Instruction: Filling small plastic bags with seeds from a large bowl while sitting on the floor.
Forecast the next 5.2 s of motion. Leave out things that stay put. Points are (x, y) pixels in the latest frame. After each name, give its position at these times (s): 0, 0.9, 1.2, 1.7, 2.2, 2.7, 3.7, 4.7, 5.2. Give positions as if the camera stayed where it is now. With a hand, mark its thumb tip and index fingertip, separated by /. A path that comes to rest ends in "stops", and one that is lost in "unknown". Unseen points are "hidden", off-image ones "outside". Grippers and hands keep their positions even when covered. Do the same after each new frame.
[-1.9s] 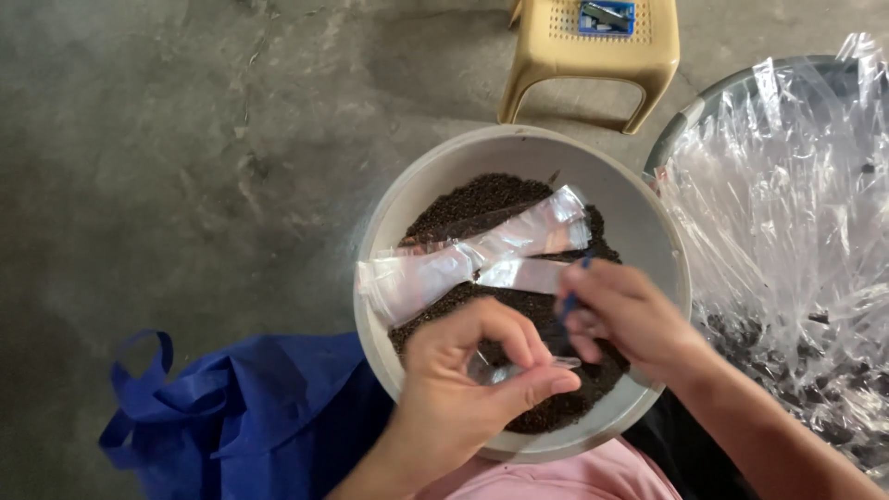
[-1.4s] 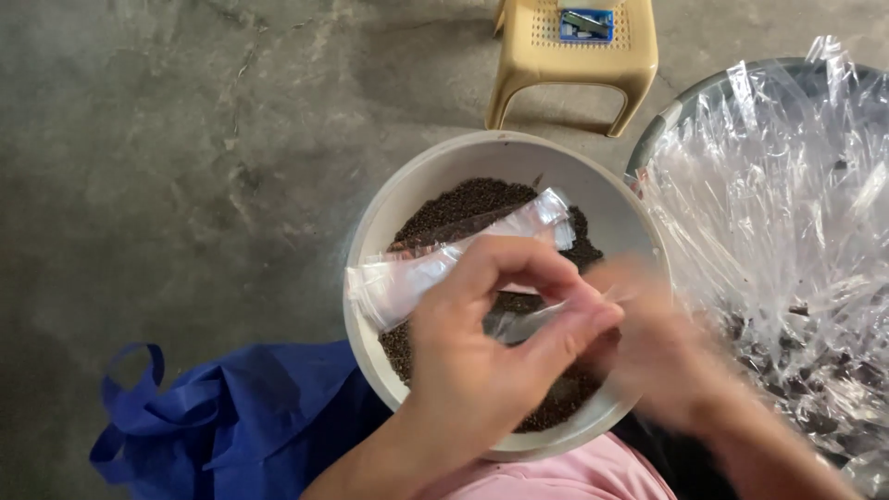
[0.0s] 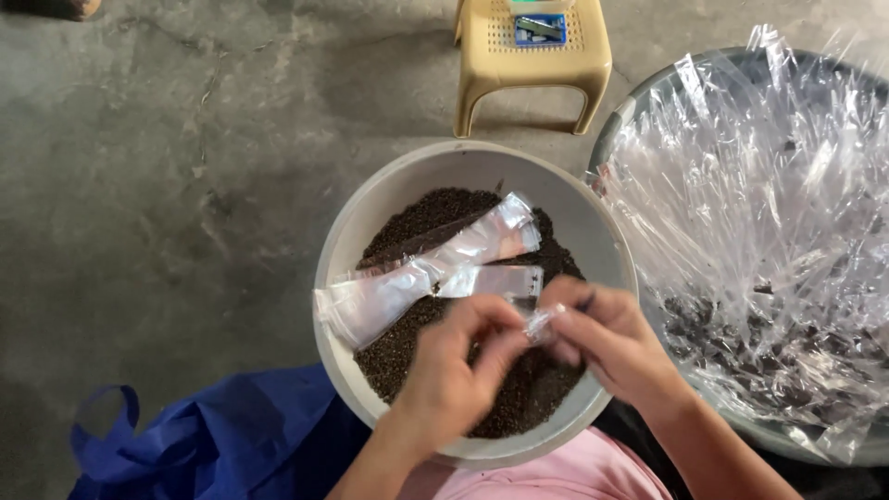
small blue scoop: (583, 301) (826, 314) (751, 317) (676, 316) (570, 315) (575, 305) (583, 289) (561, 364) (548, 407)
small clear plastic bag: hidden hidden (538, 229) (433, 334) (515, 375) (477, 315) (492, 334) (502, 318) (491, 328)
left hand: (521, 348)/(518, 323) (543, 220)/(525, 211) (543, 230)/(545, 225) (521, 441)/(460, 437) (553, 384)/(529, 351) (542, 321)/(501, 286) (539, 344)/(502, 335) (571, 356)/(533, 296) (482, 276)/(492, 262)
right hand: (559, 324)/(545, 327) (798, 298)/(804, 301) (828, 270)/(760, 288) (500, 316)/(485, 314) (576, 304)/(565, 318) (527, 324)/(521, 298) (596, 251)/(575, 277) (524, 342)/(508, 300) (544, 394)/(499, 381)

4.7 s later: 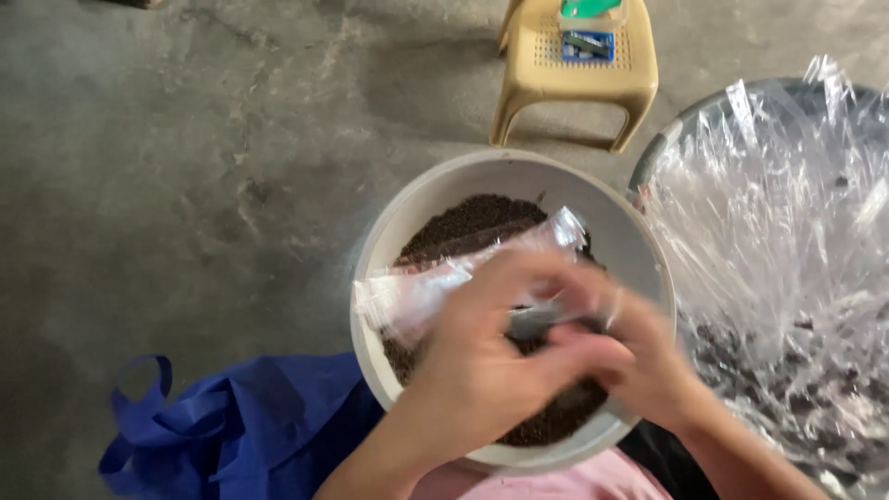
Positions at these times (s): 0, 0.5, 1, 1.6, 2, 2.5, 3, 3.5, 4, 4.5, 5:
small blue scoop: (594, 369) (579, 411) (586, 381) (592, 350) (595, 328) (599, 301) (547, 313) (620, 301) (747, 280) (671, 295) (607, 307)
small clear plastic bag: (542, 317) (526, 327) (523, 296) (517, 284) hidden hidden hidden hidden hidden hidden hidden
small clear plastic bag: hidden hidden hidden hidden hidden (558, 271) (481, 374) (554, 337) (618, 303) (573, 315) (564, 319)
left hand: (618, 359)/(585, 296) (520, 274)/(530, 261) (520, 296)/(524, 272) (473, 238)/(481, 229) (593, 217)/(566, 218) (590, 269)/(596, 258) (554, 396)/(487, 369) (587, 337)/(566, 286) (555, 344)/(565, 363) (549, 339)/(572, 323) (545, 340)/(541, 320)
right hand: (557, 343)/(544, 300) (574, 397)/(530, 380) (533, 318)/(524, 312) (558, 338)/(556, 343) (821, 313)/(828, 312) (597, 295)/(588, 248) (547, 302)/(541, 321) (700, 256)/(688, 276) (687, 270)/(696, 259) (576, 297)/(564, 291) (584, 322)/(567, 319)

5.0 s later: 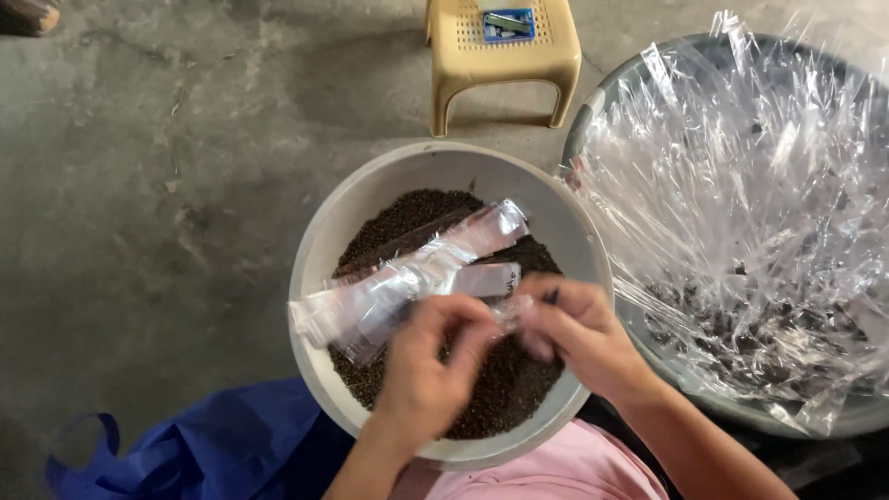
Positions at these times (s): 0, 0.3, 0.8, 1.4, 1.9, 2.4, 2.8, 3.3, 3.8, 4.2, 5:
small blue scoop: (549, 297) (651, 288) (775, 277) (632, 291) (501, 303) (580, 281) (662, 258) (608, 277) (559, 295) (604, 301) (679, 312)
small clear plastic bag: hidden hidden hidden hidden (444, 379) (477, 324) (555, 292) (513, 316) (526, 314) (486, 312) hidden
left hand: (492, 337)/(485, 318) (490, 313)/(496, 320) (514, 219)/(518, 211) (523, 297)/(534, 281) (475, 391)/(431, 382) (501, 341)/(477, 305) (475, 329)/(471, 296) (502, 338)/(512, 321) (514, 355)/(505, 336) (472, 290)/(476, 297) (525, 232)/(522, 229)
right hand: (528, 314)/(512, 314) (504, 313)/(498, 275) (742, 262)/(749, 263) (503, 321)/(486, 295) (499, 283)/(494, 308) (563, 300)/(538, 289) (605, 303)/(580, 270) (535, 293)/(514, 273) (541, 308)/(525, 299) (491, 345)/(489, 341) (730, 262)/(680, 279)

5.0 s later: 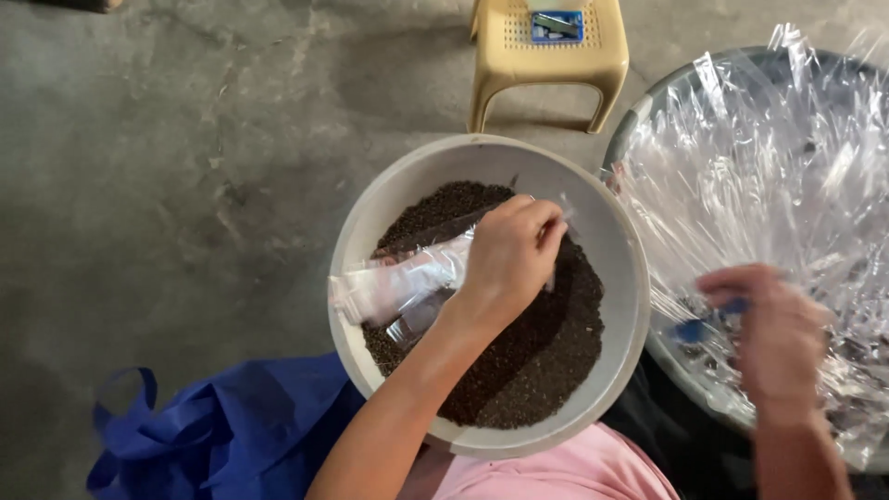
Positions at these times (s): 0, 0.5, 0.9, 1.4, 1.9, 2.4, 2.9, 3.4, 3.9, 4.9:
small blue scoop: (711, 321) (510, 279) (555, 292) (563, 285) (571, 279) (578, 272) (592, 309) (577, 324) (579, 313) hidden
small clear plastic bag: (558, 229) (467, 334) (503, 375) (486, 333) (523, 305) (555, 302) (534, 320) (522, 325) (537, 325) hidden
left hand: (559, 231)/(556, 227) (511, 442)/(436, 445) (528, 391)/(500, 379) (563, 330)/(523, 314) (467, 270)/(471, 263) (544, 317)/(553, 328) (519, 312)/(502, 306) (511, 327)/(508, 316) (539, 313)/(543, 316) (465, 217)/(464, 208)
right hand: (768, 273)/(713, 287) (512, 296)/(490, 298) (565, 262)/(547, 289) (536, 348)/(515, 305) (580, 334)/(564, 328) (552, 284)/(570, 278) (570, 326)/(552, 333) (538, 346)/(524, 331) (544, 313)/(537, 297) (745, 296)/(782, 272)

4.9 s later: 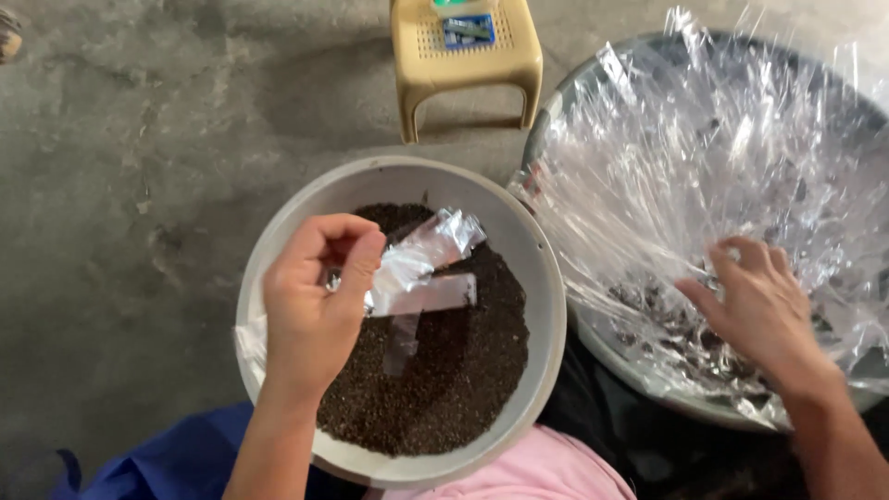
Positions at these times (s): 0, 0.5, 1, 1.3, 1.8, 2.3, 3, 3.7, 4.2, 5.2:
small blue scoop: hidden hidden hidden (697, 250) hidden hidden (528, 308) (513, 287) (504, 273) hidden
small clear plastic bag: hidden hidden hidden hidden (440, 313) (425, 487) (445, 339) (435, 326) (454, 308) (502, 280)
left hand: (377, 248)/(376, 238) (396, 269)/(392, 254) (466, 229)/(476, 209) (481, 255)/(482, 236) (473, 322)/(462, 282) (414, 448)/(340, 441) (445, 369)/(415, 345) (376, 279)/(381, 265) (432, 310)/(445, 312) (416, 312)/(401, 274)
right hand: (680, 283)/(711, 255) (627, 232)/(663, 200) (642, 243)/(680, 201) (658, 239)/(665, 211) (472, 344)/(468, 345) (469, 360)/(462, 358) (558, 293)/(534, 303) (499, 389)/(481, 384) (463, 277)/(484, 268) (586, 303)/(585, 292)

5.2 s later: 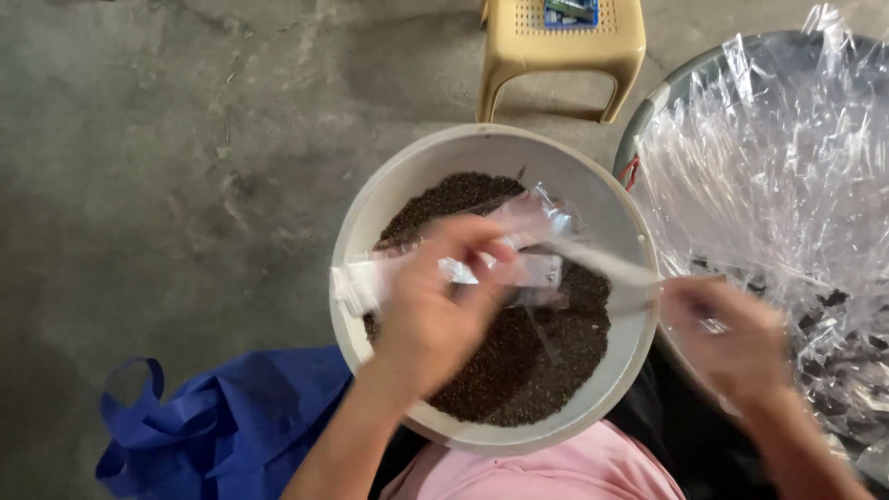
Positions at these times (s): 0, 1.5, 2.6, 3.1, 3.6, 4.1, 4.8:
small blue scoop: hidden (635, 288) (581, 277) (607, 343) (720, 310) (822, 280) (540, 297)
small clear plastic bag: hidden (567, 332) (567, 274) (548, 346) (534, 259) hidden hidden
left hand: (512, 275)/(507, 235) (576, 347)/(554, 309) (542, 343)/(567, 334) (534, 322)/(533, 318) (475, 179)/(492, 175) (551, 206)/(562, 192) (540, 414)/(441, 365)
right hand: (668, 300)/(668, 289) (716, 348)/(655, 275) (562, 289)/(562, 294) (576, 351)/(565, 381) (588, 354)/(589, 350) (803, 265)/(769, 262) (527, 311)/(527, 325)

